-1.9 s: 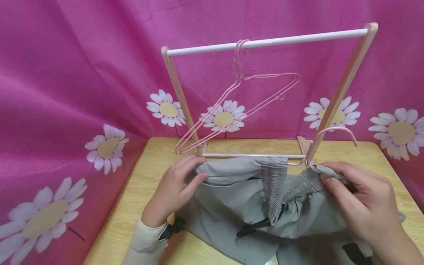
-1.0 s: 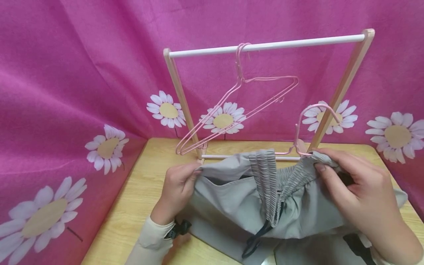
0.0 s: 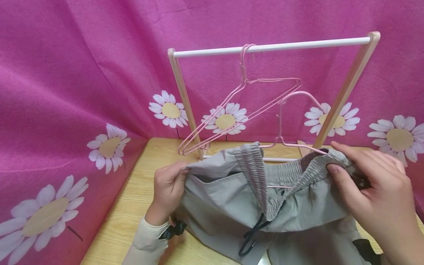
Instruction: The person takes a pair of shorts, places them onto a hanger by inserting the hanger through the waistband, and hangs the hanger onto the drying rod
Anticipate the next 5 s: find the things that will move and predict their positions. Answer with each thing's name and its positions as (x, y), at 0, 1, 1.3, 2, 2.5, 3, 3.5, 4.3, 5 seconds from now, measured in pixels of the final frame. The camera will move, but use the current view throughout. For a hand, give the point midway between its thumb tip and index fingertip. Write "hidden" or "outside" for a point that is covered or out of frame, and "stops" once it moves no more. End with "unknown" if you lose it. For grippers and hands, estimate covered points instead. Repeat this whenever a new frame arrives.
pink wire hanger: (280, 146) (266, 144) (261, 143) (255, 142) (253, 143) (258, 145) (262, 147) (268, 146) (274, 143)
left hand: (194, 168) (186, 167) (183, 167) (180, 168) (180, 168) (182, 170) (185, 173) (175, 167) (170, 167)
right hand: (327, 153) (346, 157) (351, 158) (363, 160) (361, 160) (349, 161) (349, 163) (356, 161) (363, 159)

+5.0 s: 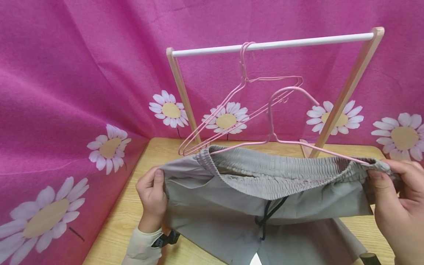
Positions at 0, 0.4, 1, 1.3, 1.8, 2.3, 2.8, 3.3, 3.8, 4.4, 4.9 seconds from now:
pink wire hanger: (274, 144) (274, 145) (267, 149) (262, 154) (265, 150) (262, 149) (266, 152) (268, 156) (272, 156) (266, 156) (266, 151)
left hand: (169, 168) (177, 168) (214, 163) (212, 162) (198, 158) (192, 158) (192, 159) (195, 161) (197, 161) (228, 185) (280, 222)
right hand: (366, 160) (368, 162) (363, 166) (364, 170) (361, 168) (354, 170) (350, 169) (346, 171) (353, 171) (347, 171) (346, 170)

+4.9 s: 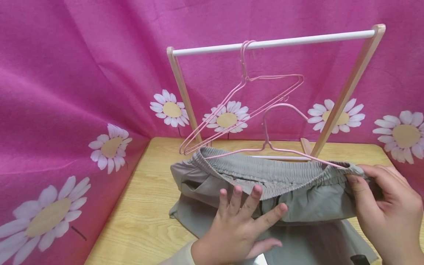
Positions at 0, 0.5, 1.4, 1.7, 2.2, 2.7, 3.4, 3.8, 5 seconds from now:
gray drawstring shorts: (273, 209) (270, 211) (271, 214) (269, 214) (268, 211) (274, 208) (273, 206) (271, 198) (257, 189)
pink wire hanger: (268, 149) (258, 159) (260, 160) (261, 159) (268, 150) (280, 144) (283, 131) (272, 117) (241, 99)
left hand: (282, 220) (255, 176) (225, 159) (219, 161) (209, 159) (202, 163) (197, 155) (187, 151) (164, 149)
right hand: (347, 168) (341, 174) (343, 174) (342, 175) (345, 170) (359, 163) (358, 153) (360, 141) (353, 124)

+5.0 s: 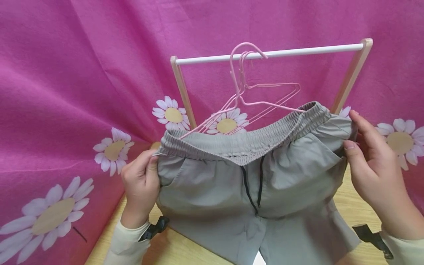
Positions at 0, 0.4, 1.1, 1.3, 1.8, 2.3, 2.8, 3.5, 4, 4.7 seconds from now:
gray drawstring shorts: (254, 190) (251, 186) (249, 183) (249, 184) (251, 182) (252, 178) (255, 173) (258, 168) (261, 163) (263, 160)
pink wire hanger: (239, 105) (236, 104) (235, 104) (235, 104) (240, 104) (245, 101) (253, 95) (260, 88) (266, 84) (267, 83)
left hand: (166, 152) (163, 153) (164, 154) (166, 153) (171, 154) (178, 151) (186, 146) (195, 136) (203, 130) (207, 126)
right hand: (345, 129) (332, 126) (319, 124) (318, 124) (313, 127) (305, 128) unknown

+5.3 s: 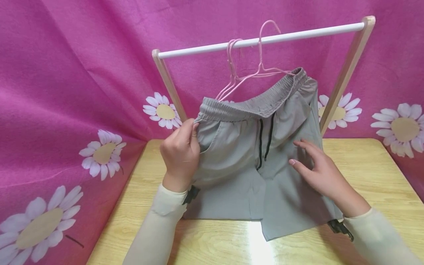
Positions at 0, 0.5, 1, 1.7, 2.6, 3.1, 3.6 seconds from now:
gray drawstring shorts: (259, 156) (263, 154) (265, 154) stops
pink wire hanger: (261, 74) (268, 73) (270, 75) (273, 78) (275, 81) stops
left hand: (200, 124) (206, 123) (209, 124) (212, 127) (215, 132) (212, 130) (205, 137)
right hand: (291, 151) (292, 155) (292, 157) (293, 159) (293, 161) (292, 165) (292, 167)

